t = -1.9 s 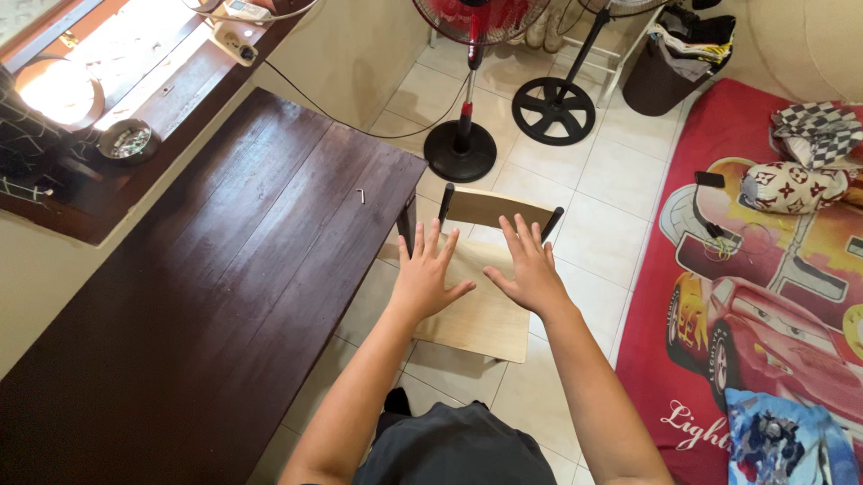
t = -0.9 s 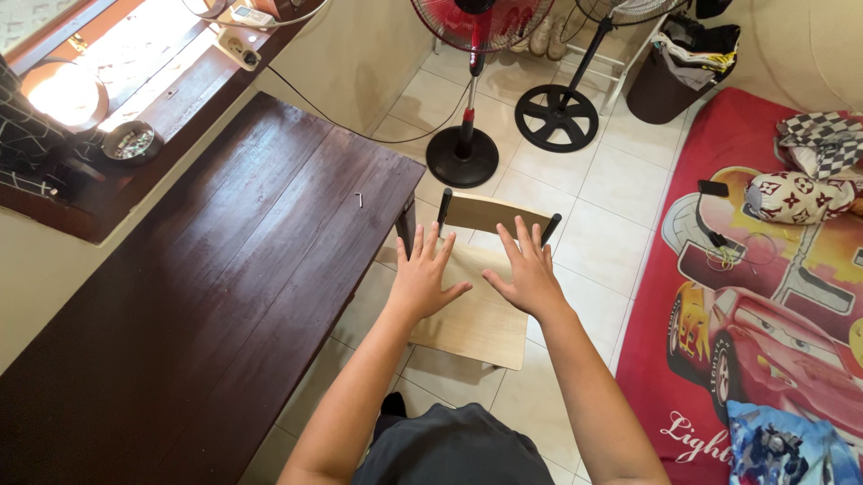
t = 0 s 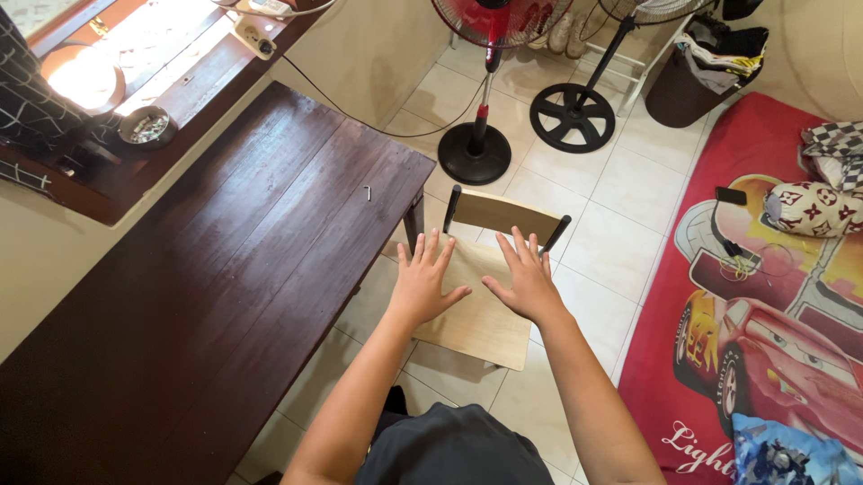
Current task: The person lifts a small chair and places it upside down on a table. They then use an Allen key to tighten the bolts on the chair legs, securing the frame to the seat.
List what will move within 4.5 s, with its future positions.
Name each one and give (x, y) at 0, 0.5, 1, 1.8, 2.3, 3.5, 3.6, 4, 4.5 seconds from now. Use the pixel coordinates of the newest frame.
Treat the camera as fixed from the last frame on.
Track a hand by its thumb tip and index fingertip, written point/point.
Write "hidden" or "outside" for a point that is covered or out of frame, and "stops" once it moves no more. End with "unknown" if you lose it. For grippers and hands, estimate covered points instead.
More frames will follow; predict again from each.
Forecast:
small wooden chair with black metal frame: (483, 279) (483, 279) (483, 279) (483, 270) (469, 304) (508, 324) (513, 337) (519, 411) outside
left hand: (470, 292)/(449, 238) (468, 275)/(451, 232) (475, 264)/(462, 232) (548, 241)/(528, 247) (518, 277)/(535, 272) (580, 361)/(578, 355) (592, 385)/(588, 374) outside outside
right hand: (483, 282)/(499, 234) (498, 274)/(507, 240) (523, 248)/(531, 231) (522, 216)/(528, 212) (512, 279)/(518, 265) (442, 278)/(446, 286) (446, 279)/(451, 290) (504, 350)/(496, 347) outside

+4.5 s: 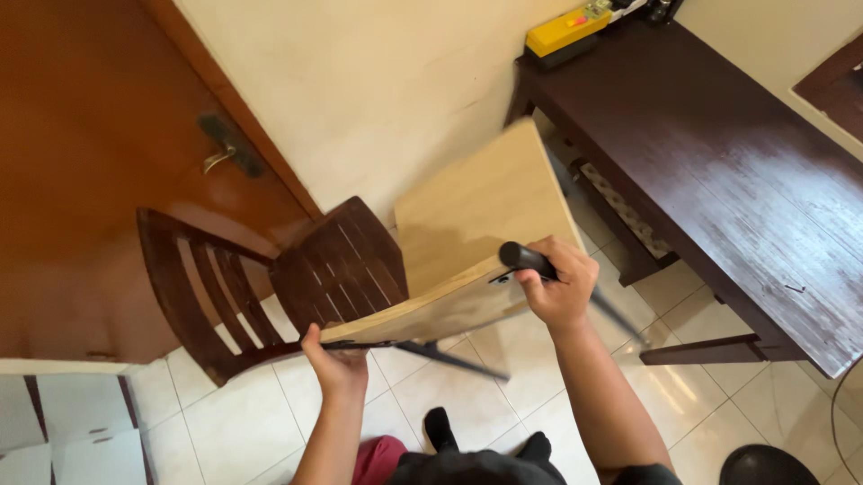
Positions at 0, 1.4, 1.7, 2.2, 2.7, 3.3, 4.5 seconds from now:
small wooden chair with black metal frame: (479, 249) (831, 62) (860, 45) outside outside (861, 128) (851, 111)
left hand: (313, 331)/(338, 322) (550, 106)/(594, 118) (586, 58)/(623, 77) (624, 42)/(655, 72) (638, 57)/(664, 86) (630, 88)/(653, 112) (708, 1)/(702, 30)
right hand: (510, 267)/(528, 257) (705, 6)/outside outside outside outside outside outside/(753, 1)

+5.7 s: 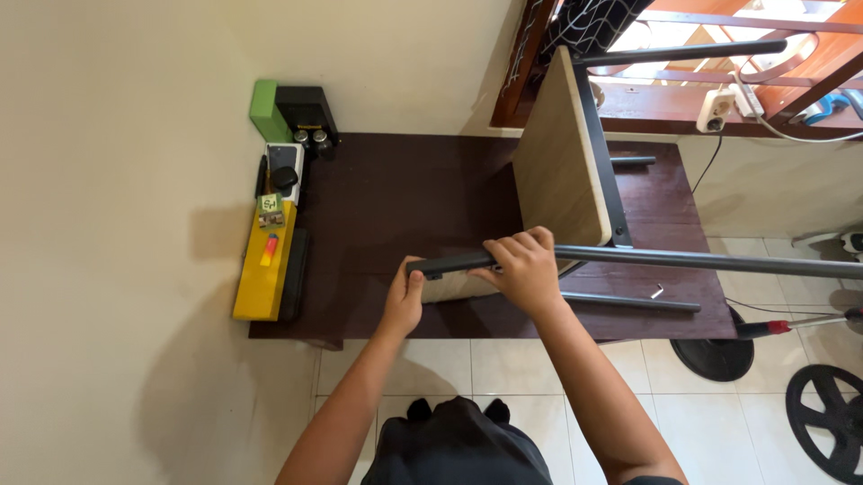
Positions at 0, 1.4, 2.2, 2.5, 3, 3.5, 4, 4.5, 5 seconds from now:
silver Allen key: (658, 292) (658, 292) (640, 302) (638, 307) (637, 299) (619, 312) (554, 332) (485, 334) (512, 292)
left hand: (416, 271)/(429, 272) (610, 335)/(610, 322) (615, 310)/(614, 304) (624, 307)/(624, 298) (634, 316)/(627, 292) (628, 318)/(620, 316) (559, 338)/(552, 337) (480, 336)/(476, 336) (481, 280)/(475, 252)
right hand: (472, 272)/(488, 245) (657, 314)/(658, 310) (645, 294)/(650, 298) (647, 295)/(653, 300) (647, 290)/(651, 292) (619, 301)/(620, 301) (555, 321)/(554, 321) (493, 335)/(487, 331) (512, 297)/(508, 297)

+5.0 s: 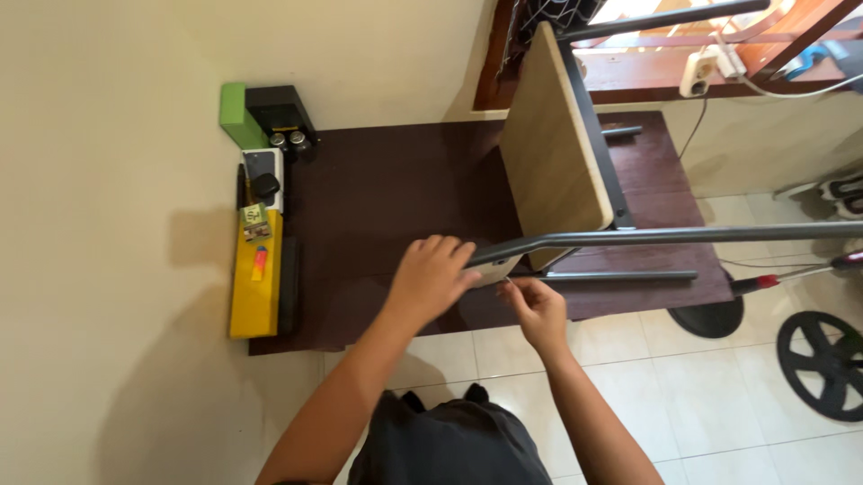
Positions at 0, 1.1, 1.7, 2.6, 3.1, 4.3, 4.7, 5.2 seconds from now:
left hand: (477, 275)/(470, 247) (479, 270)/(451, 266) stops
right hand: (509, 286)/(505, 286) (507, 269)/(504, 274) (503, 267)/(492, 279) (499, 272)/(493, 284) (509, 269)/(500, 283) (508, 274)/(510, 281) (510, 274)/(513, 273) (510, 262)/(504, 279)

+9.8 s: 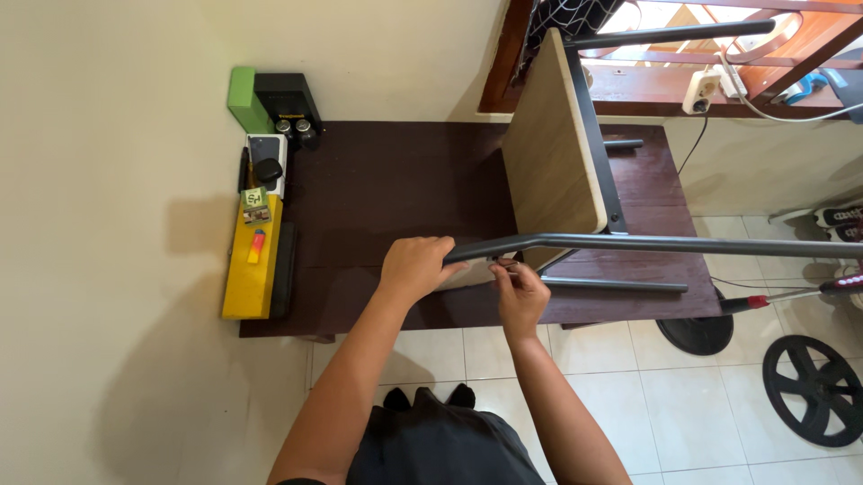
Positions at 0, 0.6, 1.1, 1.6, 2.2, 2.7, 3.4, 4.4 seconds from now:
silver Allen key: (507, 267) (480, 270) (498, 266) (503, 266) (514, 260) (499, 264) (503, 262) (508, 257)

